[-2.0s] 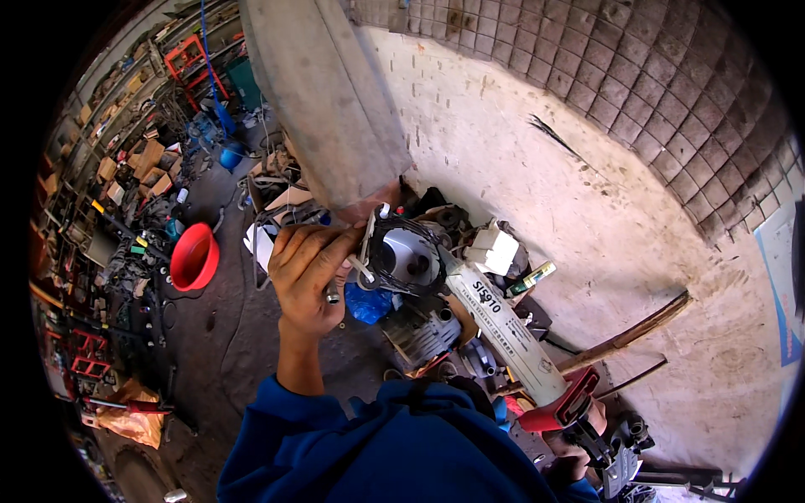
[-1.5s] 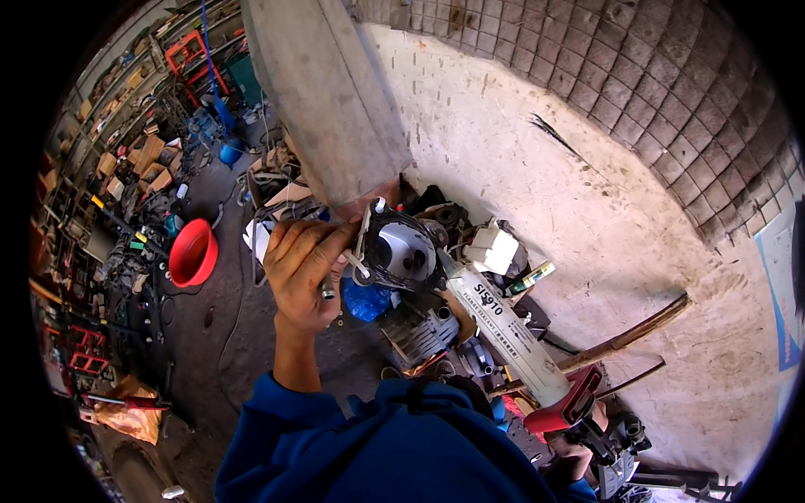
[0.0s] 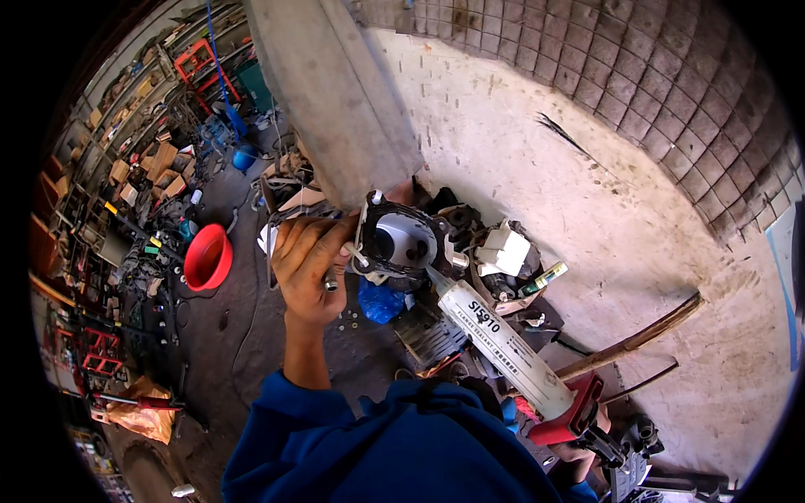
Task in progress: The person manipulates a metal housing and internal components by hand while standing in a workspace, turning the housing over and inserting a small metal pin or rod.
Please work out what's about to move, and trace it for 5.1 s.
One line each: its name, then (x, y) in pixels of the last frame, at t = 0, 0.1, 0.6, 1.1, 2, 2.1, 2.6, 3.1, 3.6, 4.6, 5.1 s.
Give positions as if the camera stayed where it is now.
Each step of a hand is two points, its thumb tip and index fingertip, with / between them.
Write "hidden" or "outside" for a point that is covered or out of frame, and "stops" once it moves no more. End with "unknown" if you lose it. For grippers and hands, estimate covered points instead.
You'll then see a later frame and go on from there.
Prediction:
silver metal thermostat housing: (398, 239) (398, 239) (408, 244) (387, 239) (381, 251) (382, 251) (354, 287) (338, 345) (367, 338) (412, 304) (478, 407)
red caulking gun with white sealant tube: (530, 372) (527, 375) (504, 378) (507, 379) (520, 374) (524, 375) (595, 292) (551, 308) (541, 280) (530, 286) (530, 286)
small metal socket: (331, 284) (332, 284) (344, 287) (324, 282) (312, 297) (313, 296) hidden hidden hidden hidden hidden
left hand: (353, 240)/(352, 213) (354, 240)/(353, 214) (361, 247)/(361, 219) (342, 241)/(341, 214) (332, 264)/(323, 230) (333, 263)/(324, 229) (327, 298)/(315, 280) (335, 350)/(331, 338) (365, 338)/(362, 321) (409, 306)/(411, 294) (476, 397)/(487, 396)
right hand: (543, 434)/(561, 410) (543, 435)/(560, 411) (530, 435)/(547, 412) (533, 431)/(553, 411) (538, 422)/(558, 409) (538, 422)/(559, 409) (569, 341)/(568, 333) (541, 326)/(536, 325) (524, 292)/(514, 298) (485, 330)/(481, 336) (438, 439)/(471, 438)

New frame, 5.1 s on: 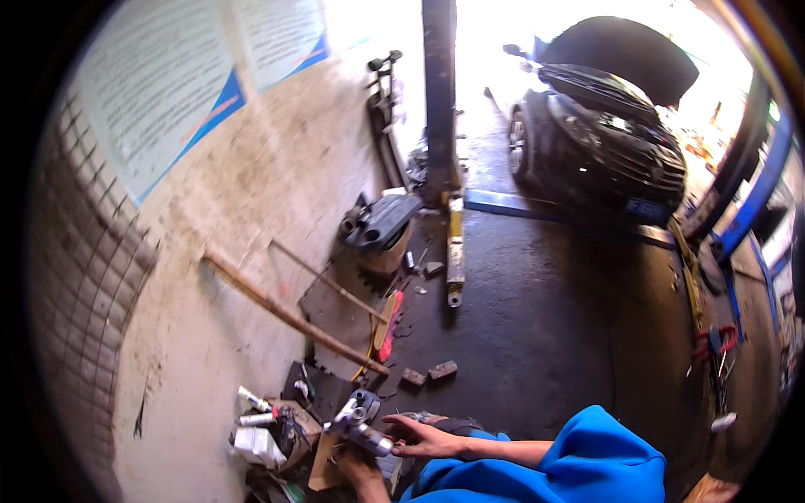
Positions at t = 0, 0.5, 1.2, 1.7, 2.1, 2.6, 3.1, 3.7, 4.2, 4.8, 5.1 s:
silver metal thermostat housing: (360, 428) (538, 386) (707, 333) (720, 305) (702, 264) (700, 245) (703, 239) (712, 244) (714, 241) (719, 243) (724, 244)
small metal socket: hidden hidden (689, 337) (705, 300) (686, 260) (690, 246) (693, 243) (700, 244) (705, 241) (712, 244) (720, 243)
left hand: (350, 437)/(347, 425) (520, 397)/(515, 387) (696, 336)/(696, 335) (712, 303)/(712, 302) (694, 265)/(694, 268) (697, 247)/(697, 249) (699, 243)/(699, 245) (705, 244)/(706, 246) (710, 239)/(710, 241) (717, 242)/(715, 244) (726, 239)/(719, 246)
right hand: (394, 451)/(381, 422) (542, 416)/(545, 387) (707, 345)/(705, 340) (718, 308)/(716, 308) (701, 266)/(700, 267) (702, 251)/(702, 251) (707, 246)/(704, 246) (714, 246)/(713, 246) (713, 246)/(711, 246) (719, 249)/(716, 248) (723, 250)/(720, 248)

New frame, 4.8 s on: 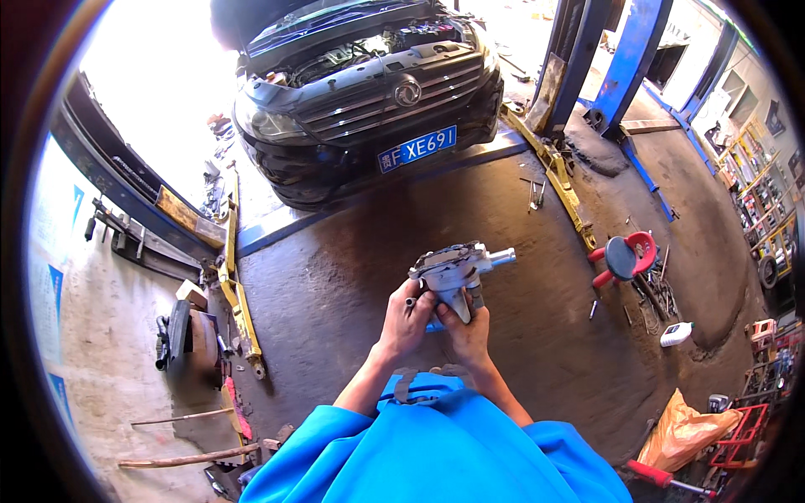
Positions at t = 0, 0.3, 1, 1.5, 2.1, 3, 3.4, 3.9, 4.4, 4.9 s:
silver metal thermostat housing: (452, 277) (483, 261) (547, 164) (496, 98) (447, 48) (434, 28) (431, 31) (437, 26) stops
small metal socket: (410, 304) (449, 280) (472, 153) (478, 107) hidden hidden hidden hidden hidden hidden
left hand: (431, 289)/(435, 284) (460, 274)/(470, 264) (524, 151)/(535, 165) (476, 94)/(484, 102) (435, 51)/(440, 57) (425, 28)/(432, 32) (427, 34)/(431, 37) (436, 30)/(439, 32) stops
right hand: (440, 306)/(439, 294) (473, 285)/(470, 273) (540, 169)/(538, 172) (495, 102)/(491, 106) (455, 45)/(448, 51) (443, 27)/(435, 35) (441, 26)/(432, 33) (446, 21)/(436, 26) stops

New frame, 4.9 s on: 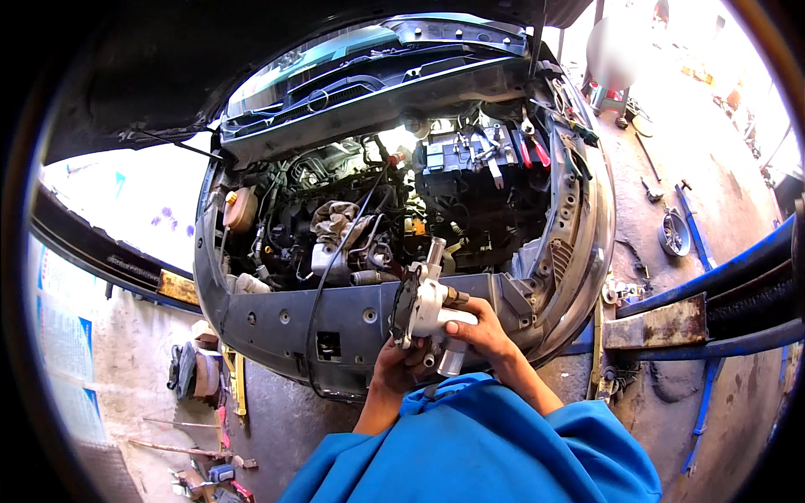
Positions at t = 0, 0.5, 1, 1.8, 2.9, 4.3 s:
silver metal thermostat housing: (425, 309) (396, 317) (417, 289) (413, 296) (416, 300) (432, 287)
left hand: (398, 343)/(413, 344) (374, 341)/(388, 347) (390, 312)/(411, 318) (396, 315)/(407, 304) (410, 323)/(420, 331) (422, 316)/(438, 317)
right hand: (445, 329)/(429, 304) (412, 329)/(401, 311) (433, 305)/(422, 295) (421, 327)/(422, 290) (436, 319)/(419, 288) (447, 299)/(434, 282)

